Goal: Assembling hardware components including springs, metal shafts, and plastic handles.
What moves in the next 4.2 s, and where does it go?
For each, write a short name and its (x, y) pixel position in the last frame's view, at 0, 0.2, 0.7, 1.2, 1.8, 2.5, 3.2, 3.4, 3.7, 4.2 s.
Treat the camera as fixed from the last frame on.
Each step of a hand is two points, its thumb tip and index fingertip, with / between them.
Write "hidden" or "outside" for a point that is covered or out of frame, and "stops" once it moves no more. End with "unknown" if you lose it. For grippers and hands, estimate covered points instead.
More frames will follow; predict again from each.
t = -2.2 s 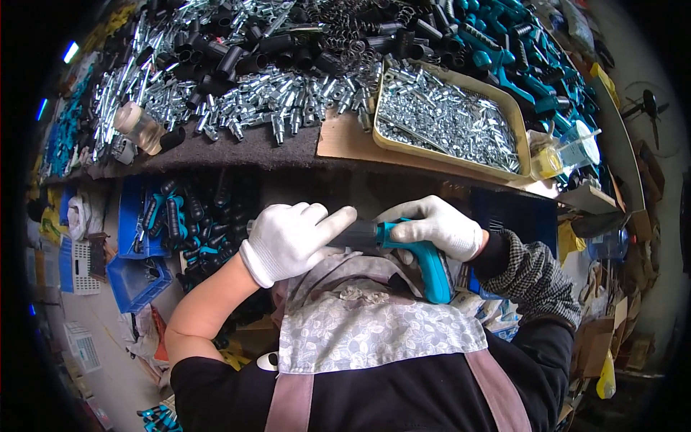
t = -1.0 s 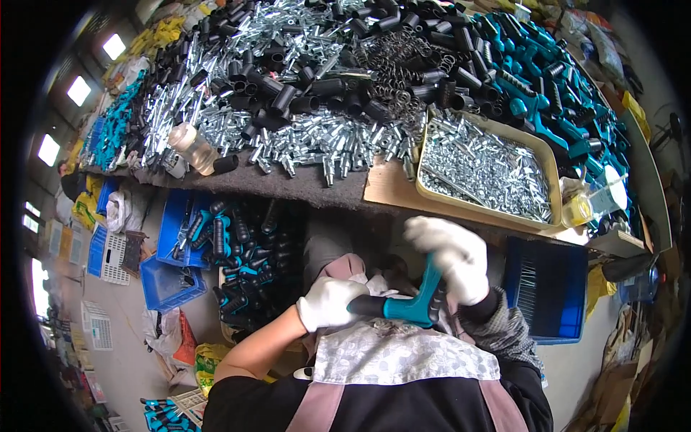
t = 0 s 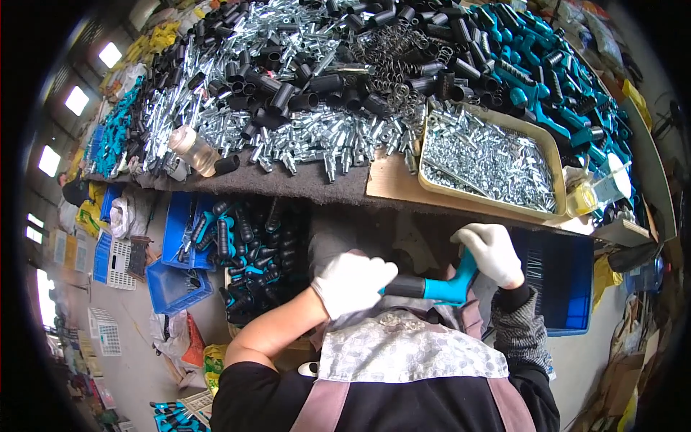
teal and black pistol-grip handle assembly: (432, 288) (409, 272) (426, 261) (436, 266) (435, 276) (437, 276) (412, 265) (410, 305) (414, 266) (406, 282)
short silver metal connector: hidden hidden (321, 179) (357, 236) (366, 251) (372, 254) (408, 265) (430, 310) hidden hidden
left hand: (380, 288)/(383, 278) (390, 261)/(398, 243) (330, 180)/(330, 172) (373, 239)/(372, 235) (375, 261)/(377, 249) (388, 270)/(383, 252) (406, 255)/(413, 230) (400, 318)/(397, 319) (405, 302)/(394, 296) (399, 271)/(396, 270)
right hand: (457, 241)/(454, 245) (407, 264)/(402, 258) (409, 262)/(402, 229) (405, 273)/(403, 239) (403, 282)/(399, 257) (408, 284)/(402, 271) (372, 281)/(375, 267) (369, 320)/(363, 307) (364, 304)/(364, 293) (364, 307)/(366, 294)

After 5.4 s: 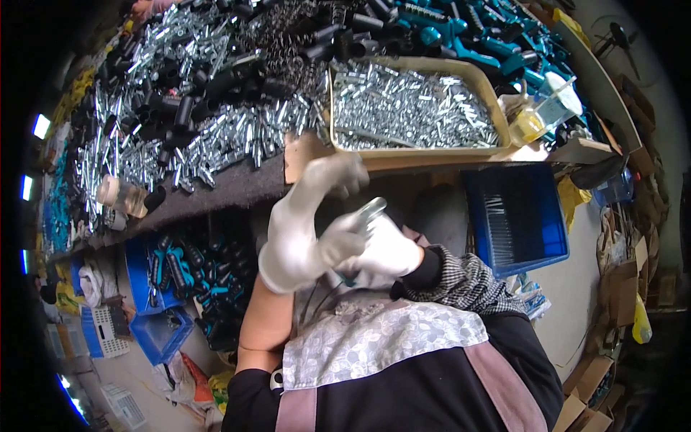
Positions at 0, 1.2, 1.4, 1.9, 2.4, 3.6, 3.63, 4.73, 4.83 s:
teal and black pistol-grip handle assembly: (354, 265) (346, 245) (355, 238) (347, 243) (351, 235) (344, 230) (333, 231) (160, 251) (160, 257)
left hand: (369, 257)/(356, 183) (353, 255)/(343, 237) (362, 248)/(351, 233) (359, 249)/(354, 242) (360, 241)/(355, 236) (349, 243)/(343, 226) (341, 246)/(335, 226) (160, 250)/(147, 247) (162, 259)/(148, 253)
right hand: (337, 256)/(334, 251) (347, 230)/(343, 222) (352, 222)/(348, 215) (339, 219)/(337, 216) (345, 211)/(343, 207) (370, 196)/(363, 194) (375, 191)/(366, 190) (368, 220)/(365, 222) (365, 224)/(362, 226)

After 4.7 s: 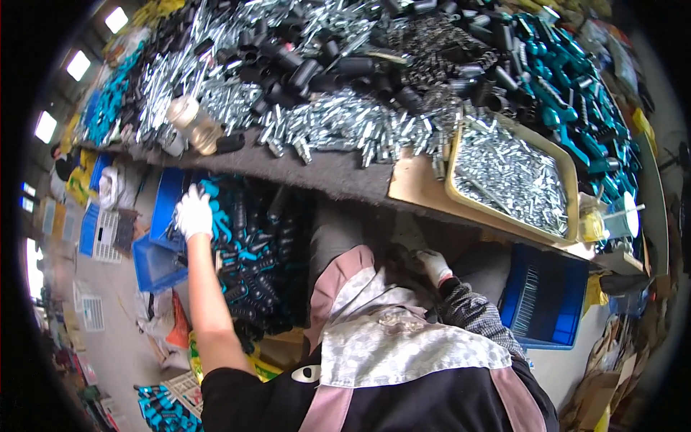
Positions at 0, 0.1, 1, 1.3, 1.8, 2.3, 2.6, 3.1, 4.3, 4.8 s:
teal and black pistol-grip handle assembly: (205, 197) (203, 202) (209, 200) (217, 215) (211, 217) (211, 217) (211, 217) hidden hidden hidden
slotted silver metal tube: (384, 54) (384, 54) (384, 54) (385, 52) (387, 43) (502, 138) (541, 176) (482, 223) (423, 260) (423, 263)
slotted silver metal tube: (383, 58) (383, 58) (383, 58) (385, 56) (387, 48) (503, 144) (484, 150) (483, 162) stops
silver metal plunger shaft: hidden hidden hidden hidden hidden hidden hidden (335, 31) (420, 236) hidden
left hand: (207, 196)/(193, 186) (204, 205)/(192, 193) (217, 200)/(203, 195) (224, 222)/(210, 208) (304, 113)/(300, 99) (458, 97)/(463, 67) (469, 161)/(474, 147) (339, 39)/(332, 35) (432, 274)/(440, 249) (443, 277)/(435, 251)
right hand: (418, 251)/(413, 251) (414, 254)/(409, 254) (452, 246)/(435, 242) (398, 49)/(399, 49) (410, 50)/(411, 48) (532, 161)/(530, 147) (550, 187)/(552, 170) (500, 235)/(478, 212) (454, 276)/(425, 263) (507, 146)/(504, 135)

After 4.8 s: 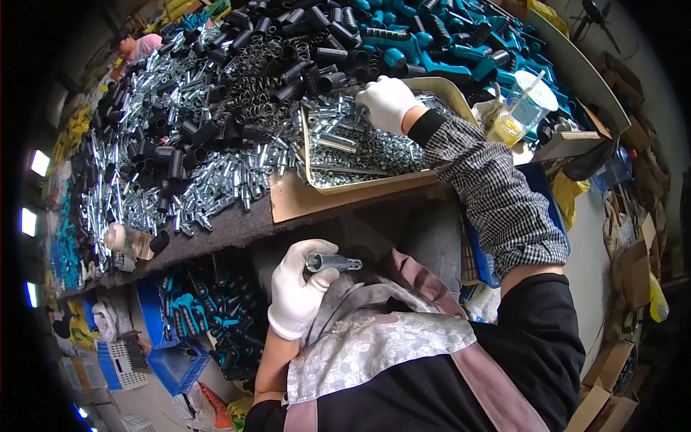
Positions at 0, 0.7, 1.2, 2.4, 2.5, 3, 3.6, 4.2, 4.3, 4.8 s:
slotted silver metal tube: (333, 262) (328, 258) (360, 285) (355, 270) (355, 271) (357, 267) (369, 248) (298, 256) (298, 257) (305, 278)
coil spring: (361, 104) (358, 258) (374, 283) (369, 258) (369, 259) (370, 254) (381, 231) (305, 228) (305, 229) (322, 253)
long thin metal rod: hidden hidden hidden hidden hidden hidden (414, 235) (314, 279) (314, 280) (373, 239)
left hand: (342, 270)/(326, 249) (316, 262)/(306, 234) (365, 293)/(365, 276) (352, 280)/(348, 263) (351, 280)/(347, 263) (353, 278)/(350, 260) (370, 269)/(363, 244) (309, 273)/(293, 248) (310, 275)/(295, 250) (318, 291)/(302, 269)
right hand: (372, 110)/(366, 102) (368, 260)/(357, 248) (375, 263)/(363, 260) (481, 219)/(479, 220) (481, 219)/(480, 220) (484, 228)/(482, 226) (429, 235)/(424, 224) (334, 291)/(326, 280) (336, 291)/(329, 281) (390, 241)/(388, 240)

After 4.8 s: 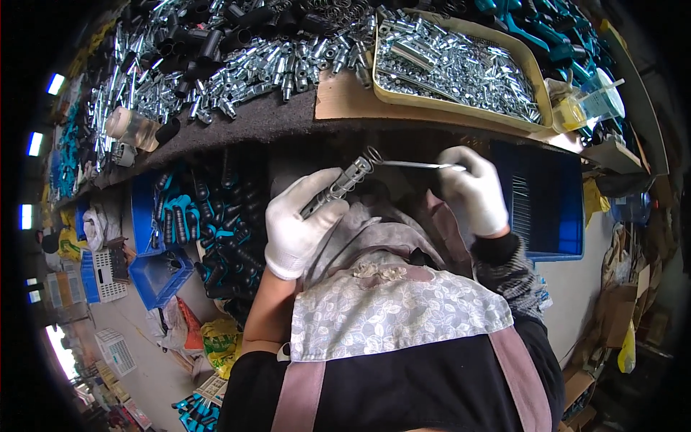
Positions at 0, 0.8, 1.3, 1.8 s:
slotted silver metal tube: (339, 187) (359, 211) (362, 217) (362, 206)
coil spring: (365, 163) (390, 196) (389, 206) (391, 189)
long thin metal rod: (423, 165) (408, 191) (398, 203) (382, 194)
left hand: (350, 206)/(336, 176) (358, 225)/(357, 199) (366, 231)/(364, 208) (363, 218)/(359, 196)
right hand: (442, 173)/(438, 172) (418, 195)/(414, 184) (396, 218)/(400, 194) (414, 213)/(404, 190)

